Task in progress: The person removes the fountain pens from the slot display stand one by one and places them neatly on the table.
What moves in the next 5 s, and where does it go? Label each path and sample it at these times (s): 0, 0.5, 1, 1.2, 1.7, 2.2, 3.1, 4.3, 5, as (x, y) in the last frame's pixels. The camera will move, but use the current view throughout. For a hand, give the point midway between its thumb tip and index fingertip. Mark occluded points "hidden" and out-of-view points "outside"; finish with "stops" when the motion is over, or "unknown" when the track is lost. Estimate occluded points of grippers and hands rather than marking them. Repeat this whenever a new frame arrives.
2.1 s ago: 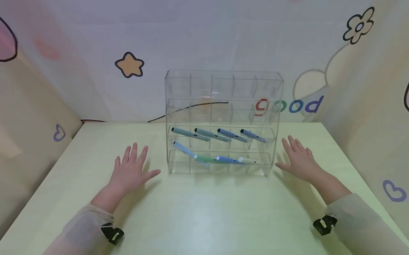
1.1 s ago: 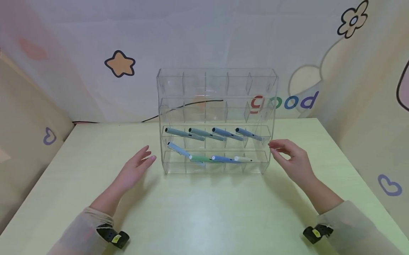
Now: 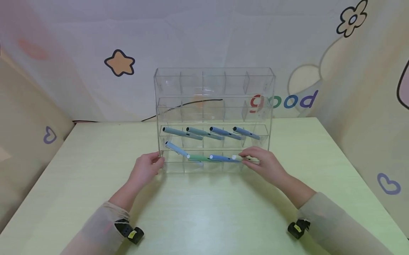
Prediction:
pale cream fountain pen: (244, 159) (245, 156) (248, 149) (249, 148) (254, 142) (258, 139) (241, 158) (215, 181) (203, 193)
right hand: (241, 158) (241, 155) (246, 150) (247, 150) (254, 144) (257, 142) (244, 149) (220, 167) (208, 177)

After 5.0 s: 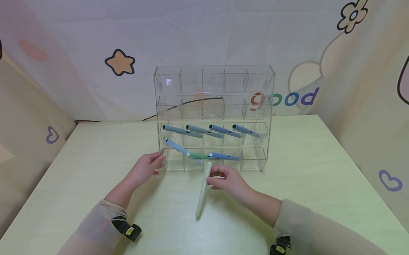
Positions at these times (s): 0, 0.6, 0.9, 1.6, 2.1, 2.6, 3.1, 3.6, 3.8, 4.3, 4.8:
pale cream fountain pen: (203, 191) (194, 206) (199, 212) (185, 217) (178, 215) (173, 209) stops
right hand: (208, 175) (195, 188) (194, 196) (181, 192) (179, 189) (177, 184) (185, 182) (205, 173) (214, 167) (224, 153) (221, 155)

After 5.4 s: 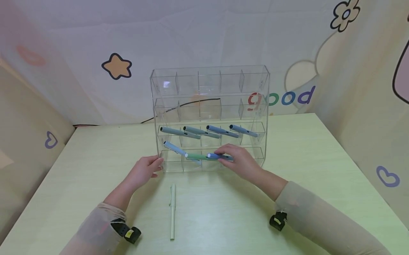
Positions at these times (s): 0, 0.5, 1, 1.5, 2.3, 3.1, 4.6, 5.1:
bright blue fountain pen: (222, 157) (224, 153) (227, 148) (229, 143) (229, 150) (214, 173) (201, 200) (212, 204)
right hand: (218, 155) (222, 151) (226, 148) (230, 144) (229, 145) (218, 160) (203, 180) (205, 187)

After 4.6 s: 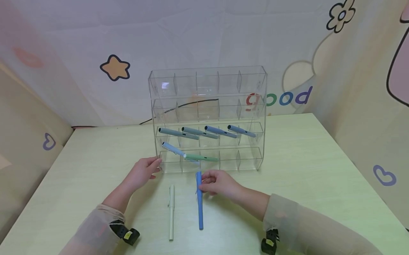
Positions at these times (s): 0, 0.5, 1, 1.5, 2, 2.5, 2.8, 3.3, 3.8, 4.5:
bright blue fountain pen: (200, 200) (211, 204) (199, 209) (189, 209) (182, 210) (178, 211) stops
right hand: (202, 180) (204, 187) (196, 185) (189, 186) (183, 186) (182, 187) (183, 186) (193, 177) (201, 158) (199, 154)

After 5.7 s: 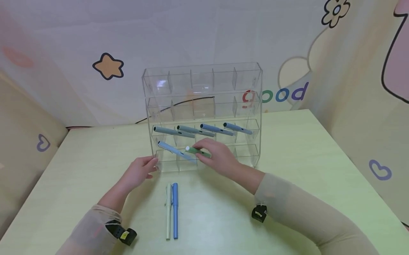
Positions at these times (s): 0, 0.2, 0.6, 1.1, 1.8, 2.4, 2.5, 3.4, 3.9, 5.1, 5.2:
mint green fountain pen: (199, 152) (201, 150) (203, 149) (203, 146) (205, 160) (201, 181) (201, 183) (210, 203) (209, 204) (193, 208) (191, 208)
right hand: (197, 151) (200, 149) (204, 148) (207, 148) (207, 154) (203, 166) (202, 168) (203, 189) (203, 185) (192, 185) (191, 185)

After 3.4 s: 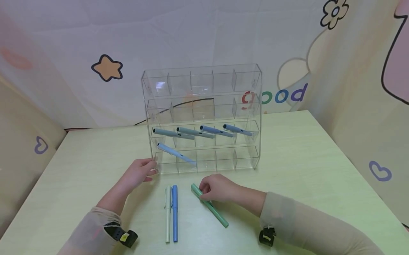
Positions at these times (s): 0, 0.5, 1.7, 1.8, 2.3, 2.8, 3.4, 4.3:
mint green fountain pen: (210, 205) (209, 206) (192, 210) (191, 210) (186, 211) (183, 212) stops
right hand: (203, 190) (203, 187) (192, 186) (190, 187) (186, 187) (184, 188) (183, 168) (182, 152)

